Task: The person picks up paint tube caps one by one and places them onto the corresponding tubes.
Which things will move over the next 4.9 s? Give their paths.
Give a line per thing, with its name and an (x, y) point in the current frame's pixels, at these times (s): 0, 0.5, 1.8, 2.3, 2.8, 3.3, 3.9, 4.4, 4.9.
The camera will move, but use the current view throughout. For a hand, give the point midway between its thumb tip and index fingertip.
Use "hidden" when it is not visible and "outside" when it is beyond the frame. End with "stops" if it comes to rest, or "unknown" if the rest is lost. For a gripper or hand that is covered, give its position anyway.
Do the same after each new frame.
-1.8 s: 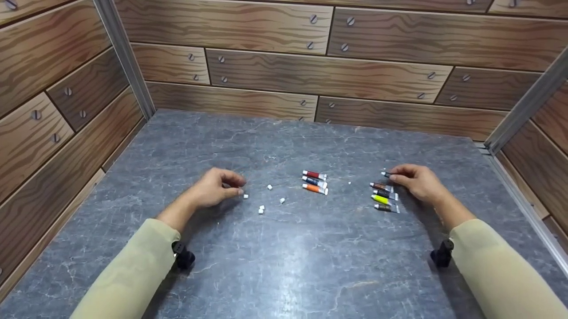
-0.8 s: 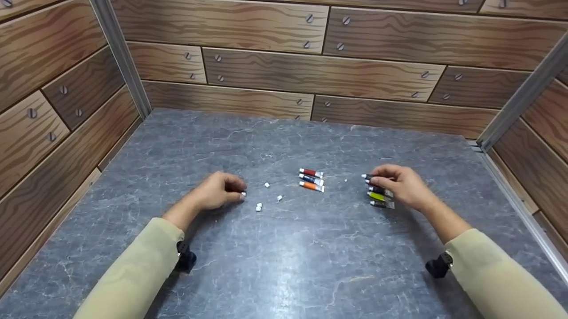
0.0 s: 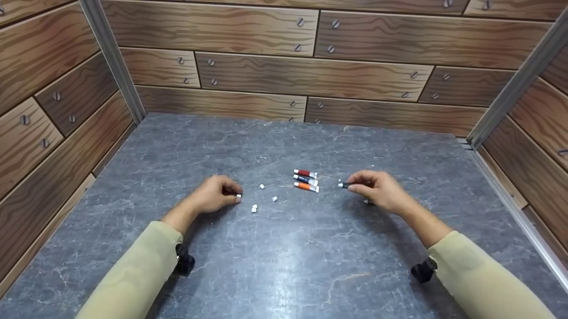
dark green paint tube: (348, 185) (343, 189) (331, 199) (326, 202) (321, 203) (319, 206) stops
small white tube cap: (239, 196) (238, 195) (290, 197) (299, 201) (301, 204) stops
left hand: (251, 201) (250, 199) (298, 201) (308, 206) (310, 209) stops
right hand: (354, 190) (348, 194) (337, 204) (333, 206) (332, 206) stops

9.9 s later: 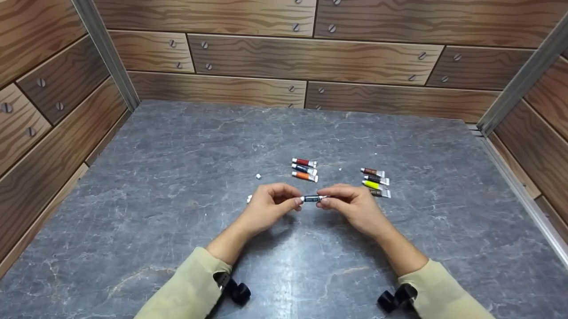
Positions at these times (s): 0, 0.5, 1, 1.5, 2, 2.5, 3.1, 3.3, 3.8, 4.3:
dark green paint tube: (313, 198) (313, 198) (313, 198) (314, 199) (313, 201) (313, 198) (309, 185) (307, 177) (305, 173) (304, 179)
small white tube cap: (302, 199) (301, 199) (301, 198) (302, 199) (302, 201) (301, 199) (297, 184) (295, 175) (295, 173) (294, 178)
left hand: (310, 203) (310, 203) (309, 200) (310, 203) (310, 205) (309, 202) (305, 189) (304, 180) (303, 177) (301, 182)
right hand: (327, 200) (328, 200) (328, 201) (327, 201) (327, 203) (329, 202) (326, 188) (324, 180) (323, 178) (320, 184)

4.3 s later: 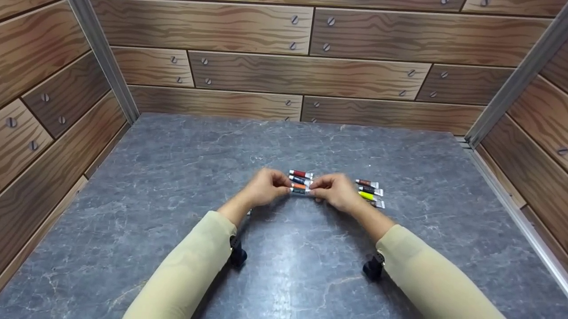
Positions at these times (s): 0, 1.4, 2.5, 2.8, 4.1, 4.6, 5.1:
dark brown paint tube: (376, 204) (376, 204) (376, 204) (370, 206) (370, 213) (363, 212) (355, 214)
left hand: (299, 194) (299, 196) (272, 185) (265, 193) (258, 206) stops
right hand: (317, 195) (317, 195) (367, 200) (370, 204) (375, 214) (369, 214) (361, 216)

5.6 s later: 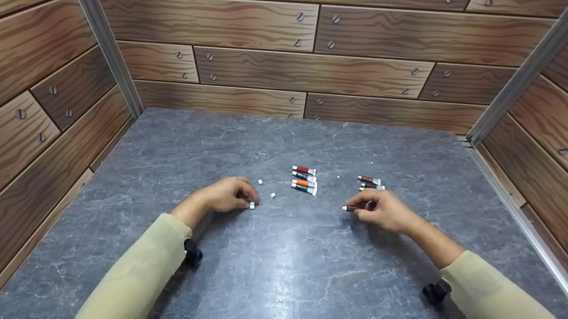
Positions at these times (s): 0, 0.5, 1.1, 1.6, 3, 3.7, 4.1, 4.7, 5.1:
dark brown paint tube: (352, 209) (350, 208) (343, 206) (330, 208) (316, 201) stops
small white tube cap: (252, 203) (252, 200) (267, 190) (289, 198) (306, 200) stops
left hand: (264, 208) (263, 204) (278, 194) (297, 203) (311, 204) stops
right hand: (357, 213) (355, 214) (347, 211) (335, 210) (324, 204) stops

